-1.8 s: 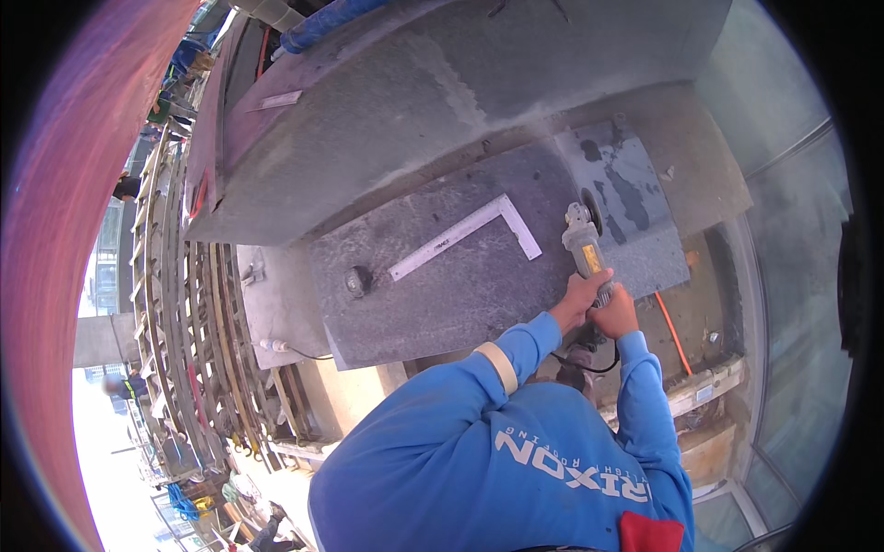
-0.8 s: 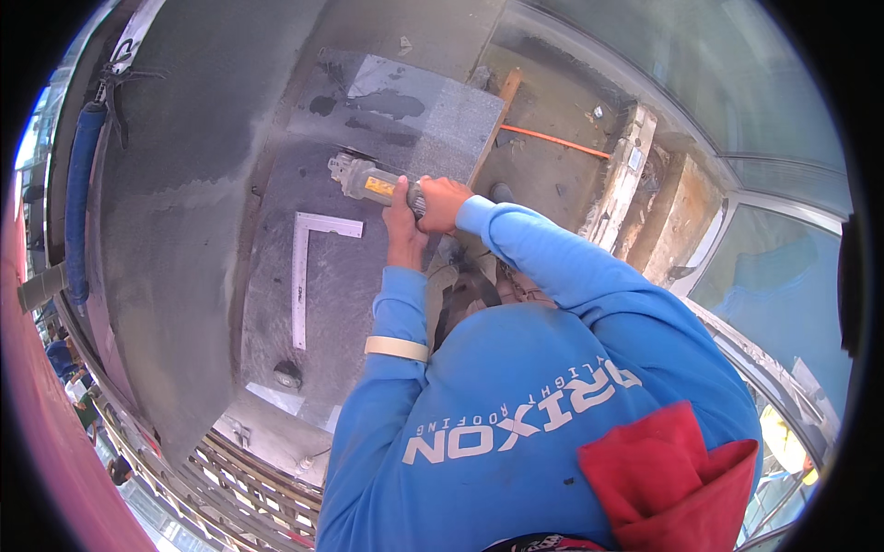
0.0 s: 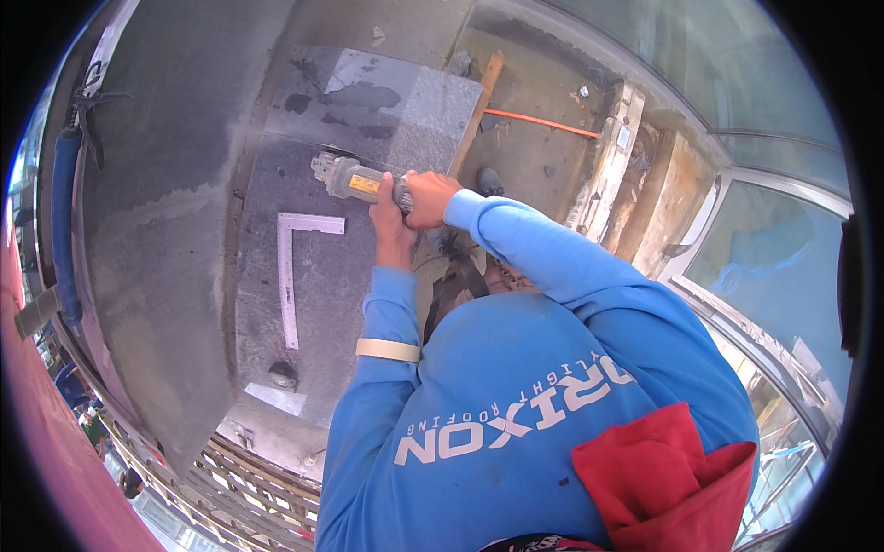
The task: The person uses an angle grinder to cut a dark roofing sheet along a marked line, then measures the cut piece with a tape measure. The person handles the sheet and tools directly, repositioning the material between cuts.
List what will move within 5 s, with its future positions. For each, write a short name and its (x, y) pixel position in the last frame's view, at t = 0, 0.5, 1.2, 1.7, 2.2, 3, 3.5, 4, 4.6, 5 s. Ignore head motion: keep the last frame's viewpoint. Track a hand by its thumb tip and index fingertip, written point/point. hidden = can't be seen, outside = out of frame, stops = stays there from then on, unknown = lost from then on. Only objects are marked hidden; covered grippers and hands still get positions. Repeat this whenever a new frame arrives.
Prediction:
grey angle grinder: (358, 181) (353, 180) (338, 174) (370, 184) (354, 181) (357, 182) (358, 182) (362, 182) (355, 181) (347, 177)
left hand: (385, 176)/(396, 177) (380, 175)/(394, 176) (361, 167)/(375, 169) (395, 178)/(409, 179) (378, 175)/(393, 175) (382, 175)/(396, 176) (383, 177)/(397, 178) (388, 176)/(401, 178) (382, 175)/(396, 176) (373, 171)/(388, 172)
right hand: (415, 220)/(417, 191) (413, 220)/(416, 191) (394, 209)/(396, 185) (427, 224)/(428, 194) (411, 218)/(412, 190) (415, 221)/(416, 192) (415, 219)/(417, 191) (419, 222)/(421, 192) (414, 218)/(416, 191) (402, 215)/(406, 188)

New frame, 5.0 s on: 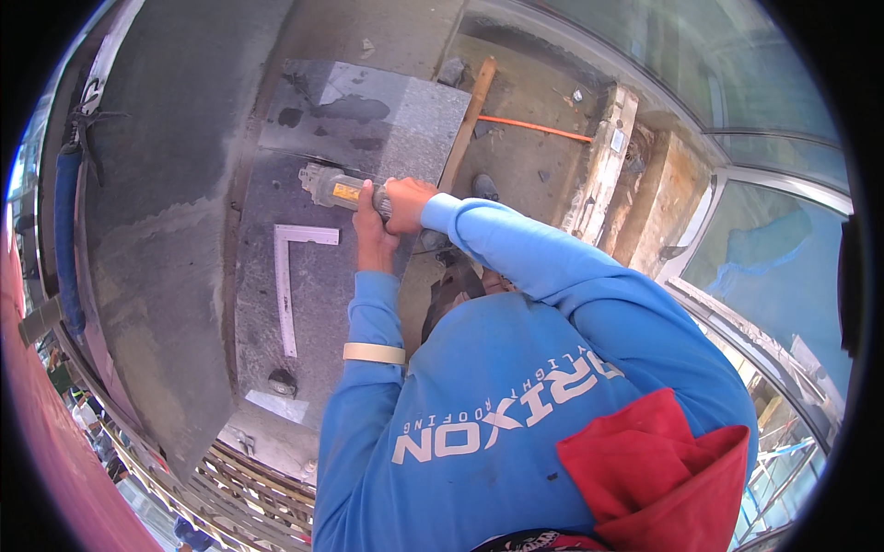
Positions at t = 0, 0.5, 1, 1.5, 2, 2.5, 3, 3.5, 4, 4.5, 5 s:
grey angle grinder: (341, 189) (369, 199) (332, 189) (378, 201) (338, 189) (369, 200) (348, 195) (360, 197) (365, 200) (344, 193) (375, 203)
left hand: (366, 182)/(381, 183) (396, 192)/(410, 193) (355, 181)/(372, 181) (404, 196)/(417, 197) (362, 183)/(379, 182) (394, 193)/(408, 195) (371, 188)/(388, 187) (384, 193)/(401, 192) (388, 194)/(404, 193) (365, 185)/(382, 185) (399, 198)/(414, 199)
right hand: (395, 225)/(399, 199) (425, 235)/(427, 204) (387, 222)/(389, 196) (435, 239)/(436, 209) (393, 224)/(394, 198) (426, 238)/(428, 208) (407, 229)/(404, 201) (419, 235)/(418, 208) (423, 237)/(421, 209) (400, 228)/(397, 203) (434, 242)/(433, 212)

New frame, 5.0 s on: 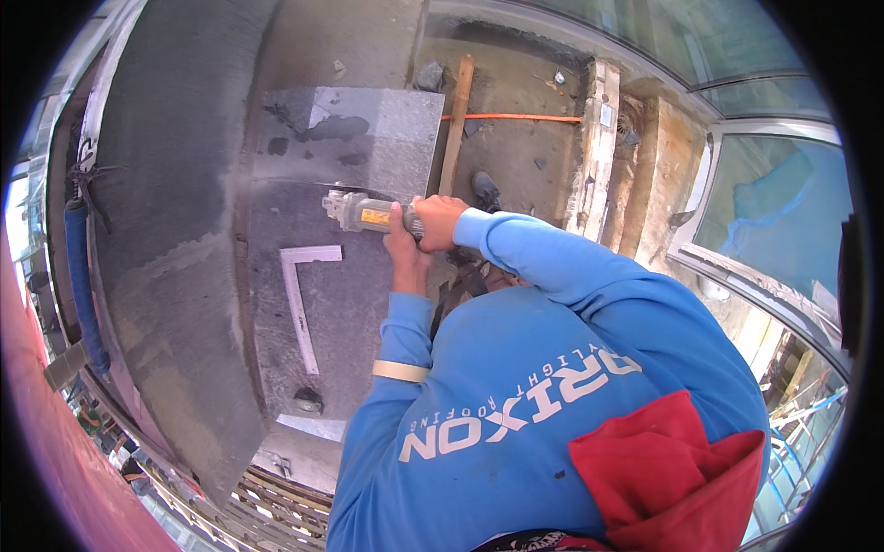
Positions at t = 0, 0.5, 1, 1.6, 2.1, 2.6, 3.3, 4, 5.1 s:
grey angle grinder: (369, 214) (332, 207) (366, 212) (355, 208) (351, 208) (372, 211) (352, 208) (366, 210) (368, 211)
left hand: (391, 206)/(407, 204) (352, 197)/(368, 195) (391, 202)/(403, 201) (379, 198)/(394, 196) (373, 198)/(385, 197) (396, 202)/(409, 202) (374, 198)/(388, 197) (390, 201)/(401, 201) (392, 202)/(401, 202)
right hand: (430, 243)/(426, 214) (390, 233)/(387, 210) (426, 241)/(423, 213) (414, 237)/(413, 211) (409, 234)/(405, 208) (432, 241)/(430, 212) (409, 236)/(408, 210) (424, 239)/(422, 210) (429, 239)/(425, 212)

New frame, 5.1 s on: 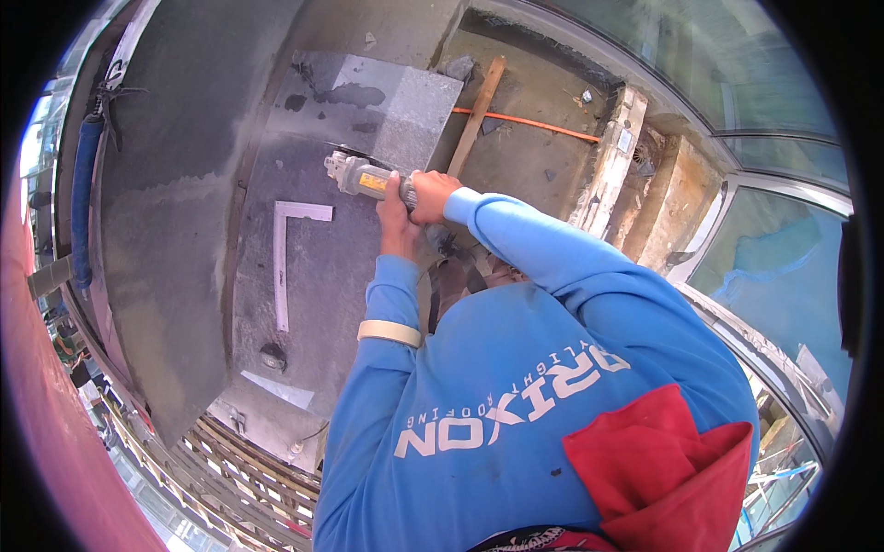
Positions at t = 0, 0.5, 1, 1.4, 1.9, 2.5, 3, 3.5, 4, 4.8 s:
grey angle grinder: (367, 178) (384, 180) (382, 184) (363, 175) (366, 177) (395, 188) (400, 192) (372, 178) (370, 181) (364, 176)
left hand: (392, 174)/(402, 176) (407, 175)/(418, 176) (406, 178)/(418, 180) (385, 170)/(398, 172) (388, 171)/(401, 173) (418, 185)/(429, 188) (427, 188)/(436, 189) (396, 174)/(406, 176) (393, 175)/(406, 177) (387, 171)/(397, 173)
right hand: (420, 216)/(422, 190) (438, 221)/(439, 196) (437, 220)/(437, 195) (416, 211)/(416, 191) (419, 213)/(420, 192) (447, 228)/(449, 200) (456, 230)/(457, 205) (424, 215)/(426, 191) (422, 217)/(424, 194) (414, 213)/(418, 189)

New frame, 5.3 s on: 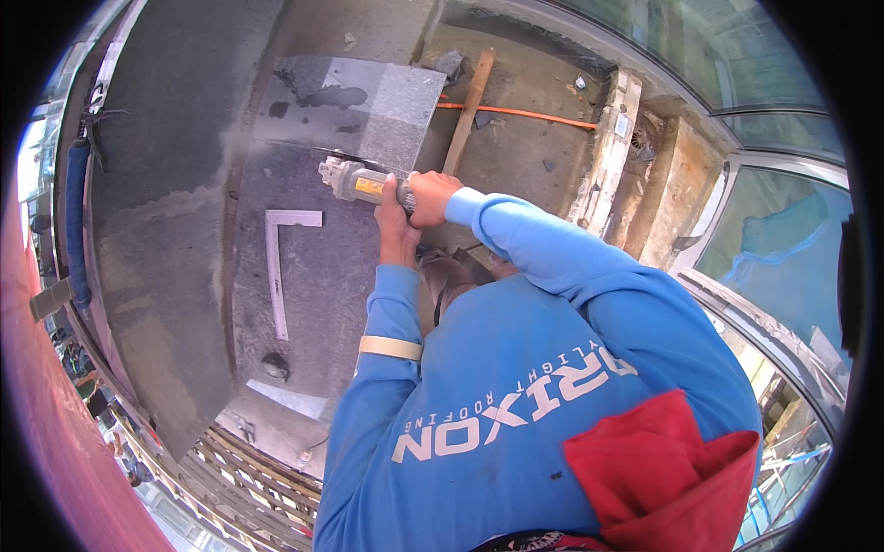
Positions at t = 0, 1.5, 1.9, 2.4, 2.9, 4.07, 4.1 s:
grey angle grinder: (363, 182) (415, 200) (423, 202) (431, 205) (402, 193) (407, 201) (402, 200)
left hand: (387, 177)/(401, 179) (443, 196)/(449, 196) (452, 199)/(458, 199) (461, 201)/(465, 201) (434, 188)/(437, 188) (437, 196)/(445, 197) (433, 195)/(441, 195)
right hand: (420, 219)/(422, 193) (472, 239)/(472, 210) (481, 242)/(479, 213) (489, 244)/(489, 215) (459, 229)/(460, 200) (464, 239)/(465, 209) (461, 237)/(461, 208)

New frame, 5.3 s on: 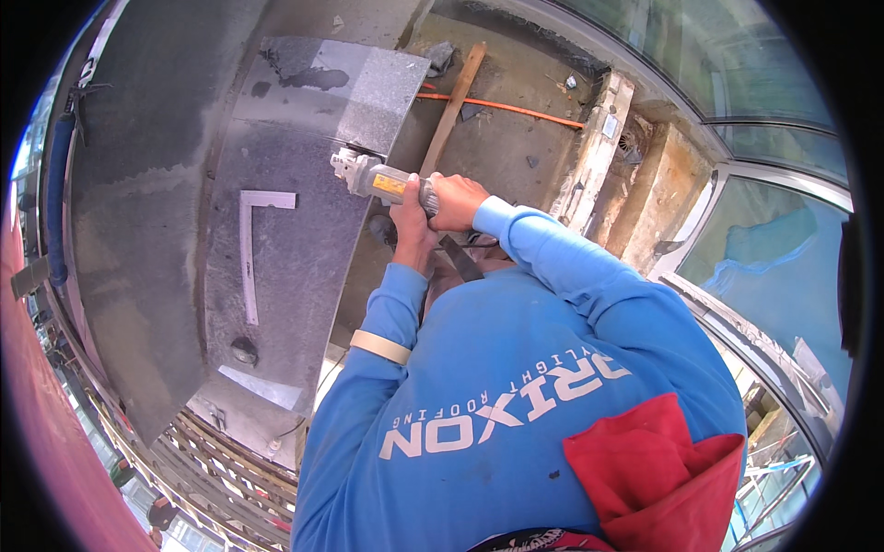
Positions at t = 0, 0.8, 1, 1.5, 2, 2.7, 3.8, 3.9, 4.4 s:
grey angle grinder: (381, 181) (406, 190) (399, 185) (336, 163) (376, 178) (323, 163) (322, 160) (326, 163) (388, 185)
left hand: (412, 177)/(419, 178) (437, 187)/(440, 189) (431, 184)/(432, 184) (362, 156)/(373, 159) (404, 173)/(413, 175) (347, 155)/(364, 158) (347, 152)/(363, 157) (351, 155)/(366, 160) (419, 181)/(426, 183)
right hand: (437, 221)/(440, 193) (459, 230)/(464, 201) (450, 225)/(454, 197) (386, 201)/(393, 178) (431, 219)/(434, 189) (376, 198)/(380, 174) (377, 198)/(383, 175) (376, 200)/(384, 176) (442, 227)/(447, 197)

